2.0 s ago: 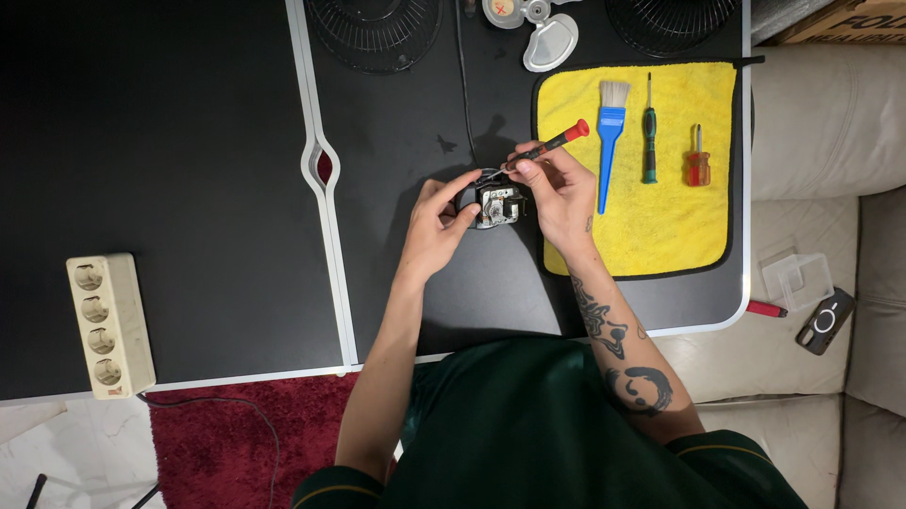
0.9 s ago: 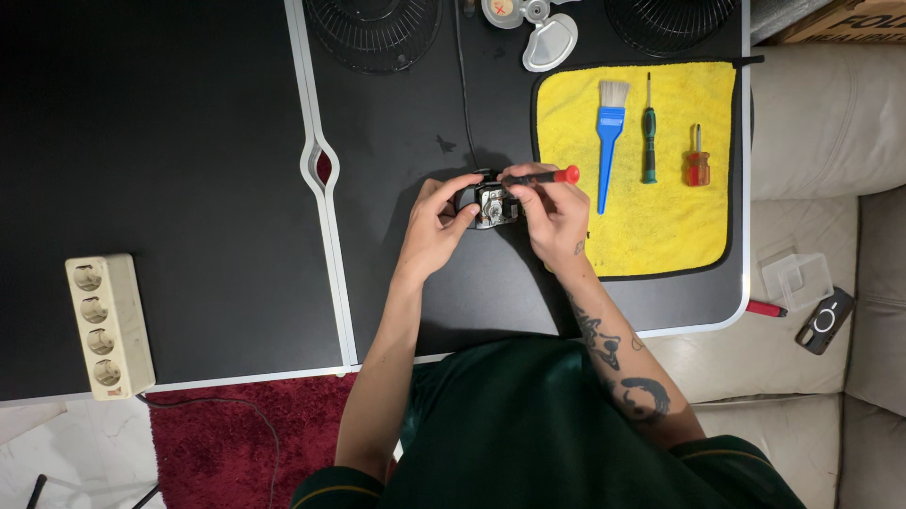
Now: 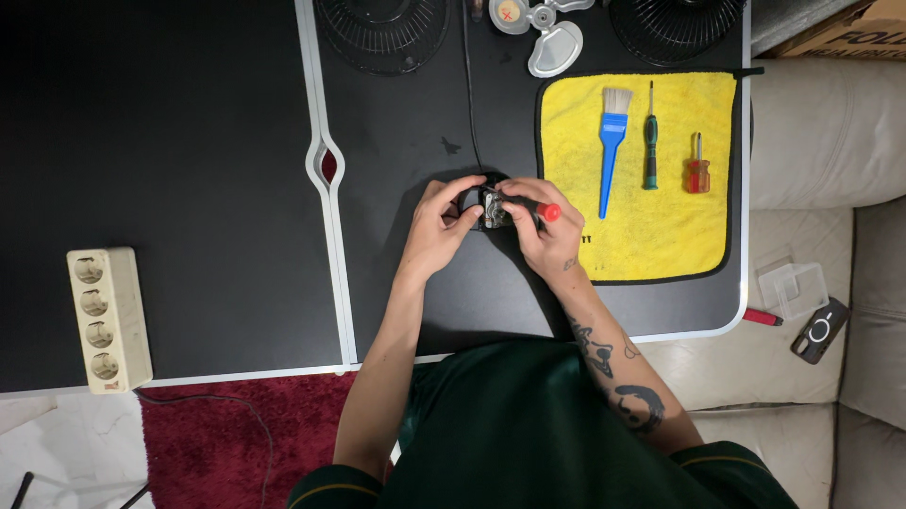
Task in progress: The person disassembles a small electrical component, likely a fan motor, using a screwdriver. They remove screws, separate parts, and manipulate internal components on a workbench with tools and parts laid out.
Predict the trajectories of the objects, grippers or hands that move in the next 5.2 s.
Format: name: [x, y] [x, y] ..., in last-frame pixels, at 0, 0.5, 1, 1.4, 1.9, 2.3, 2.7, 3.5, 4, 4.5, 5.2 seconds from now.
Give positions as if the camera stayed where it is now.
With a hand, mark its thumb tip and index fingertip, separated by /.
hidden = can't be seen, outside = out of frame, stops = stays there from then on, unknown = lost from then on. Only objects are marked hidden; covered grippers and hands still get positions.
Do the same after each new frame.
black fan motor with cord: [488, 205] [491, 205] [493, 202] [492, 205] [479, 197] [484, 173] [489, 149] [484, 203] stops
black precision screwdriver with red cap: [524, 204] [546, 189] [564, 167] [556, 161] [606, 156] [649, 161] [644, 170] [617, 158] [617, 157] [644, 163] [692, 229]
small black screw: hidden hidden hidden hidden [539, 179] [579, 187] [571, 177] [555, 179] [555, 181] [557, 178] [556, 238]
left hand: [480, 210]/[482, 179] [482, 211]/[483, 176] [482, 213]/[472, 172] [482, 221]/[469, 180] [476, 200]/[471, 170] [509, 169]/[510, 165] [494, 142]/[498, 112] [469, 206]/[467, 176] [471, 213]/[462, 174] [507, 212]/[493, 170] [551, 247]/[556, 228]
right hand: [503, 201]/[509, 187] [519, 194]/[523, 183] [545, 172]/[560, 157] [549, 166]/[556, 155] [607, 157]/[609, 145] [640, 163]/[645, 146] [634, 171]/[644, 158] [601, 161]/[610, 153] [598, 162]/[608, 154] [626, 165]/[637, 156] [671, 240]/[681, 222]

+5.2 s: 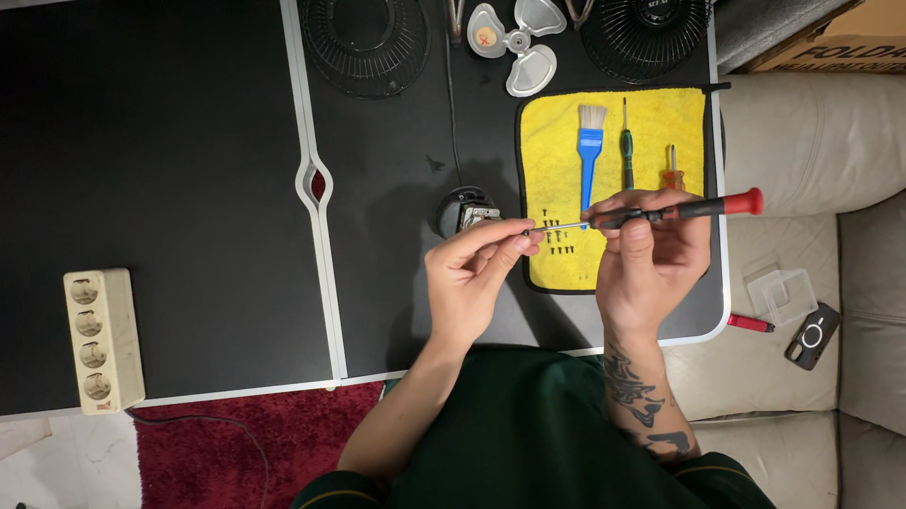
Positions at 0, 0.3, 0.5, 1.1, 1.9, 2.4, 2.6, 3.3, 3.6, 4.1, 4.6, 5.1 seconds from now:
black precision screwdriver with red cap: [651, 215] [652, 218] [653, 220] [653, 223] [621, 231] [605, 210] [599, 204] [590, 206] [587, 200] [578, 181] [542, 196] [549, 197]
small black screw: [528, 232] [532, 236] [529, 236] [528, 240] [518, 234] [513, 233] [512, 231] [506, 228] [496, 220] [498, 197] [480, 195] [485, 192]
left hand: [525, 241]/[529, 223] [529, 247]/[531, 228] [529, 247]/[531, 228] [526, 248]/[529, 231] [515, 240]/[518, 226] [512, 237]/[516, 222] [511, 238]/[516, 222] [509, 234]/[511, 218] [508, 233]/[501, 199] [444, 233]/[428, 204] [446, 226]/[436, 205] [454, 225]/[449, 190]
right hand: [632, 225]/[642, 210] [632, 226]/[643, 214] [630, 230]/[642, 217] [630, 234]/[640, 219] [565, 237]/[574, 217] [605, 215]/[596, 156] [584, 211]/[604, 175] [565, 221]/[592, 195] [570, 209]/[594, 190] [581, 180]/[593, 167] [542, 199]/[552, 188] [551, 200]/[560, 190]

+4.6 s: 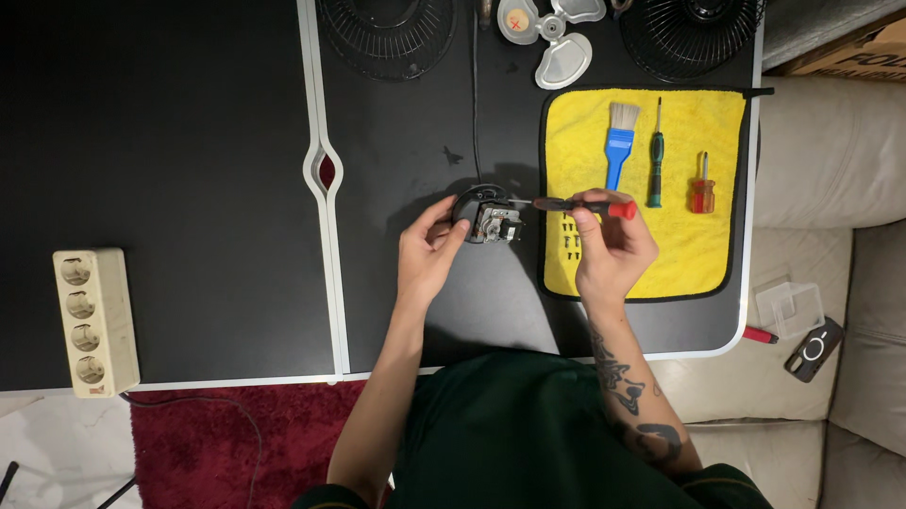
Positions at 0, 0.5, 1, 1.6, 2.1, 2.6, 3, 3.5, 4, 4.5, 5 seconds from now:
black fan motor with cord: [486, 216] [494, 212] [502, 207] [503, 211] [503, 216] stops
black precision screwdriver with red cap: [575, 206] [583, 207] [573, 187] [526, 164] [527, 162] [529, 161] [546, 168] [564, 214] [556, 223] stops
small black screw: [507, 199] [512, 196] [503, 176] [457, 158] [460, 156] [460, 155] [481, 163] hidden hidden hidden hidden
left hand: [464, 223]/[454, 198] [474, 225]/[472, 187] [476, 224]/[469, 191] stops
right hand: [575, 209]/[588, 198] [584, 211]/[595, 200] [592, 192]/[593, 182] [557, 165]/[543, 173] [555, 166]/[545, 168] [557, 164]/[545, 173] [571, 172]/[562, 172] [557, 214]/[567, 205] [544, 223]/[557, 213] stops

